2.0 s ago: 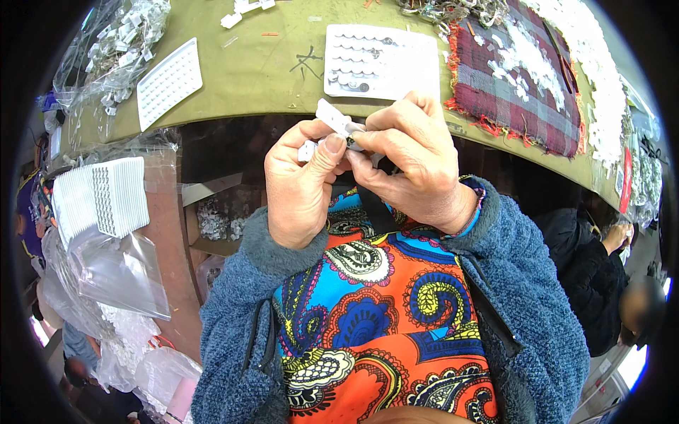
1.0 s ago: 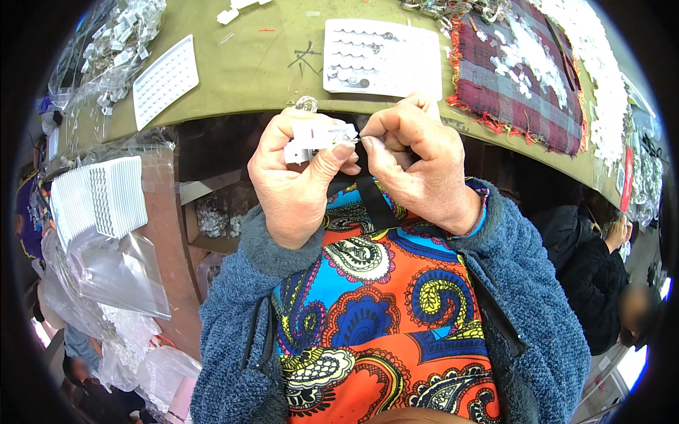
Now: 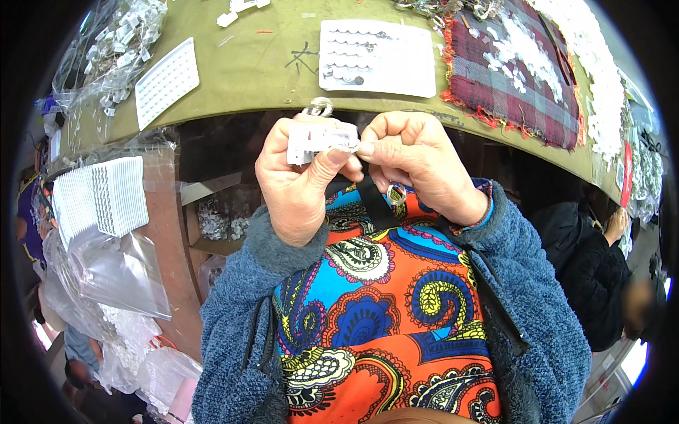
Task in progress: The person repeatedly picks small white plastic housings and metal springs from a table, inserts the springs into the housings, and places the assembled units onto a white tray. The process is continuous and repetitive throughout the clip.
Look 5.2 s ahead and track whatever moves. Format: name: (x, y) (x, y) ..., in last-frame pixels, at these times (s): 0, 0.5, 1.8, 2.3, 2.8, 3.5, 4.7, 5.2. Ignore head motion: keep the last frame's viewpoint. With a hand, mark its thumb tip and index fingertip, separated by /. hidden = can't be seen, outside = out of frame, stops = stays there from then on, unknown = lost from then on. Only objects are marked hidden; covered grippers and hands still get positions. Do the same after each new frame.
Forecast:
white hinged plastic housing: (324, 138) (351, 124) (340, 118) (339, 121) (341, 124) (312, 130) (350, 134) (337, 126)
closed white plastic housing with wire: (299, 157) (316, 154) (305, 150) (306, 150) (308, 154) (282, 153) (316, 159) (304, 154)
coiled wire with small circuit board: (319, 107) hidden (366, 138) (365, 145) (368, 147) (345, 140) (366, 161) (364, 152)
small silver button cell: (359, 81) (359, 81) (345, 81) (340, 125) hidden hidden hidden hidden
left hand: (341, 143)/(331, 132) (344, 136)/(355, 126) (328, 136)/(341, 116) (325, 136)/(342, 117) (325, 140)/(342, 120) (311, 138)/(321, 130) (342, 146)/(352, 140) (336, 141)/(346, 135)
right hand: (362, 147)/(363, 154) (367, 147)/(371, 133) (378, 98)/(356, 83) (371, 130)/(358, 118) (365, 135)/(344, 105) (375, 93)/(354, 71) (356, 148)/(345, 127) (377, 141)/(355, 107)

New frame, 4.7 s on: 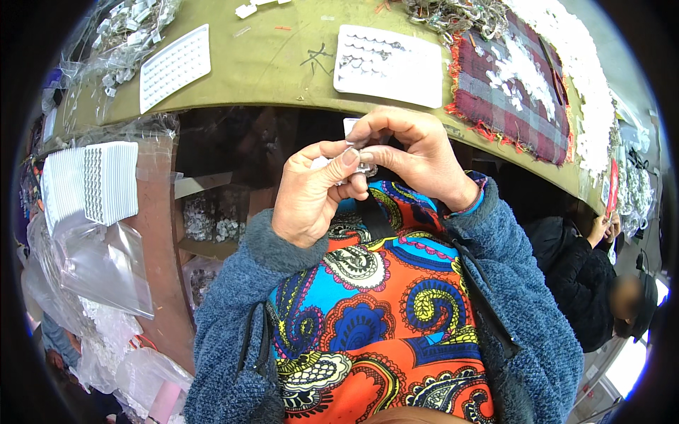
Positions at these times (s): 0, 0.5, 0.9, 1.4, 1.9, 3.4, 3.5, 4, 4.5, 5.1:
white hinged plastic housing: (355, 141) (344, 132) (368, 144) (385, 142) (443, 138) (397, 146) (399, 145) (405, 147) (402, 143) (378, 147)
closed white plastic housing with wire: (320, 163) (309, 158) (334, 160) hidden hidden hidden hidden hidden hidden (348, 145)
coiled wire with small circuit board: (368, 169) (368, 160) (398, 154) (433, 149) (463, 146) (415, 157) (417, 158) (423, 160) (418, 158) (394, 144)
small clear plastic tab: hidden hidden hidden hidden hidden hidden hidden hidden (538, 93) (458, 124)
left hand: (347, 152)/(355, 147) (342, 147)/(352, 142) (370, 158)/(370, 156) (378, 118)/(396, 134) (436, 117)/(437, 129) (388, 128)/(393, 137) (392, 128)/(396, 137) (400, 127)/(404, 141) (395, 123)/(400, 137) (363, 139)/(383, 129)
right hand: (360, 155)/(351, 134) (383, 149)/(366, 116) (362, 136)/(366, 135) (380, 170)/(404, 156) (533, 109)/(536, 108) (519, 88)/(516, 81) (523, 89)/(522, 83) (543, 103)/(538, 97) (542, 102)/(542, 94) (467, 127)/(465, 123)

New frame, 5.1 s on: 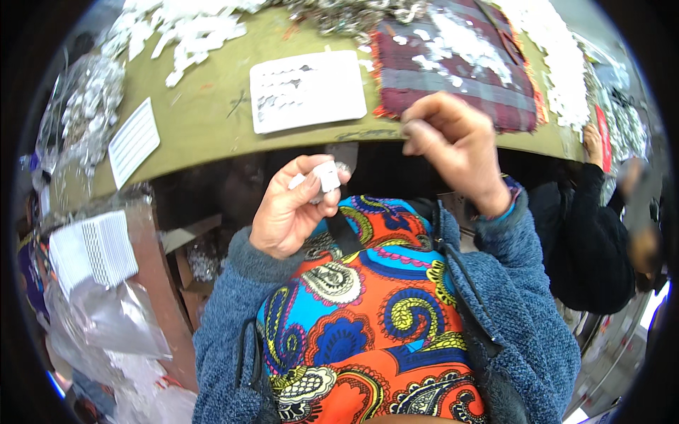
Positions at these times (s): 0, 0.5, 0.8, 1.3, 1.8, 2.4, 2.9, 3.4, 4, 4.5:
white hinged plastic housing: (327, 176) (310, 183) (306, 188) (317, 184) (296, 191) (86, 181) hidden hidden hidden hidden
closed white plastic housing with wire: (297, 181) (277, 192) (271, 198) (282, 192) (262, 204) (90, 228) hidden hidden hidden hidden
white hinged plastic housing: hidden hidden hidden hidden hidden (91, 135) (178, 72) (214, 67) (365, 192) (352, 181)
small clear plastic tab: (404, 129) (324, 182) (320, 186) (332, 182) hidden hidden hidden hidden hidden hidden
left hand: (309, 173)/(328, 157) (288, 178)/(308, 160) (287, 184)/(307, 165) (296, 177)/(319, 162) (281, 183)/(294, 174) (104, 199)/(82, 184) (179, 78)/(170, 73) (203, 80)/(209, 74) (354, 195)/(365, 186) (346, 189)/(360, 179)
right hand: (415, 130)/(411, 127) (328, 177)/(327, 168) (324, 179)/(323, 172) (335, 176)/(335, 169) (317, 190)/(310, 182) (352, 198)/(347, 191) (342, 201)/(337, 195) (337, 176)/(329, 172) (365, 193)/(366, 181) (438, 7)/outside

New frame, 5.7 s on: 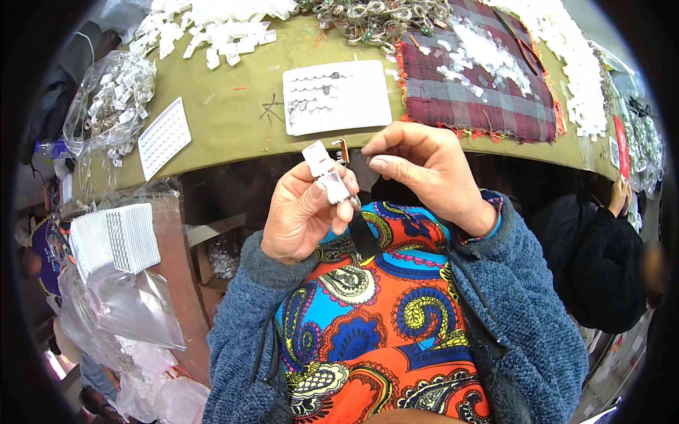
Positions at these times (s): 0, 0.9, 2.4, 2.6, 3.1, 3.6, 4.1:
white hinged plastic housing: (326, 172) (346, 184) (328, 184) (319, 184) (312, 183) (312, 180) (337, 168)
coiled wire with small circuit board: (344, 154) (366, 156) (370, 187) (377, 194) (383, 194) (376, 179) hidden
left hand: (313, 181)/(342, 171) (350, 196)/(361, 175) (346, 188)/(333, 170) (338, 187)/(323, 172) (334, 189)/(319, 177) (329, 183)/(321, 169) (334, 184)/(342, 165)
right hand: (374, 165)/(368, 156) (372, 161)/(368, 155) (356, 190)/(344, 148) (359, 191)/(344, 149) (351, 191)/(349, 185) (345, 183)/(348, 182) (354, 184)/(358, 174)

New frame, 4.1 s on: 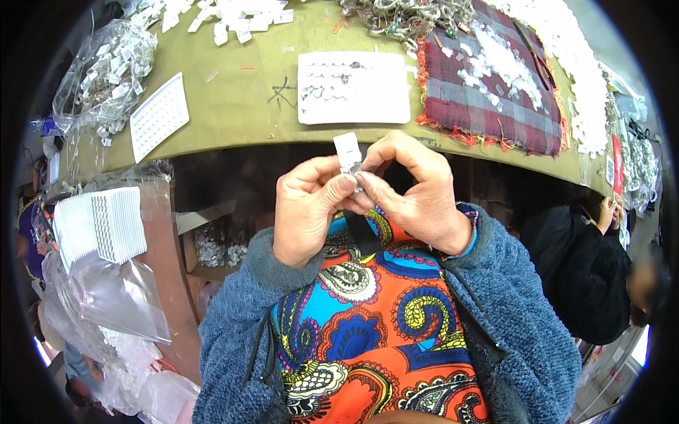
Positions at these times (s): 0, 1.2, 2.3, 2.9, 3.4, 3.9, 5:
white hinged plastic housing: (350, 160) (331, 160) (324, 165) (326, 157) (313, 146) (359, 167) (478, 141)
left hand: (345, 176)/(354, 157) (314, 164)/(334, 151) (325, 171)/(334, 159) (320, 168)/(334, 154) (315, 161)/(326, 153) (348, 155)/(363, 158) (472, 127)/(478, 143)
right hand: (366, 178)/(372, 168) (367, 117)/(356, 105) (382, 81)/(375, 57) (350, 159)/(342, 147) (347, 173)/(322, 153) (363, 173)/(364, 155) (470, 149)/(484, 139)

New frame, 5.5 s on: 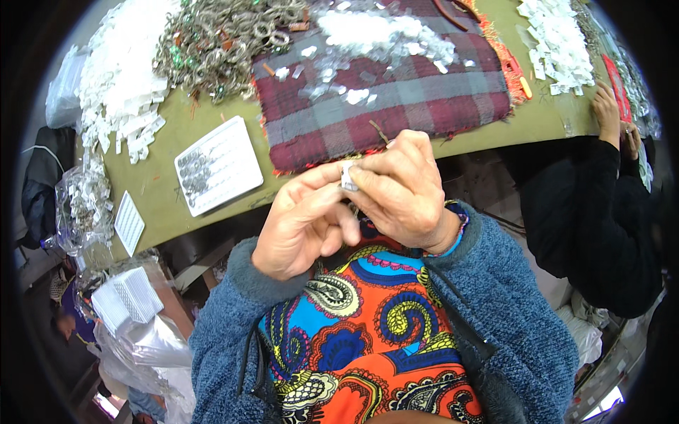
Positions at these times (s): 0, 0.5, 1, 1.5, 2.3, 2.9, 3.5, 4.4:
white hinged plastic housing: (349, 177) (341, 184) (308, 210) (234, 257) (176, 282) (172, 254) hidden hidden
coiled wire with small circuit board: hidden (364, 193) (331, 207) hidden hidden hidden hidden hidden
white hinged plastic housing: hidden hidden hidden hidden (147, 165) (154, 220) (180, 264) (174, 248)
white hinged plastic housing: hidden hidden hidden hidden hidden (177, 201) (172, 208) (157, 131)
small clear plastic tab: hidden (369, 104) (323, 182) (241, 257) hidden hidden hidden hidden
left hand: (329, 181)/(357, 168) (318, 169)/(348, 165) (286, 208)/(311, 185) (222, 252)/(231, 238) (160, 262)/(174, 272) (155, 240)/(168, 229) (171, 266)/(189, 260) (170, 259)/(178, 242)
right hand: (354, 191)/(355, 175) (380, 119)/(380, 109) (332, 175)/(328, 172) (249, 251)/(241, 250) (151, 167)/(147, 158) (163, 210)/(153, 210) (190, 257)/(170, 253) (220, 105)/(210, 104)

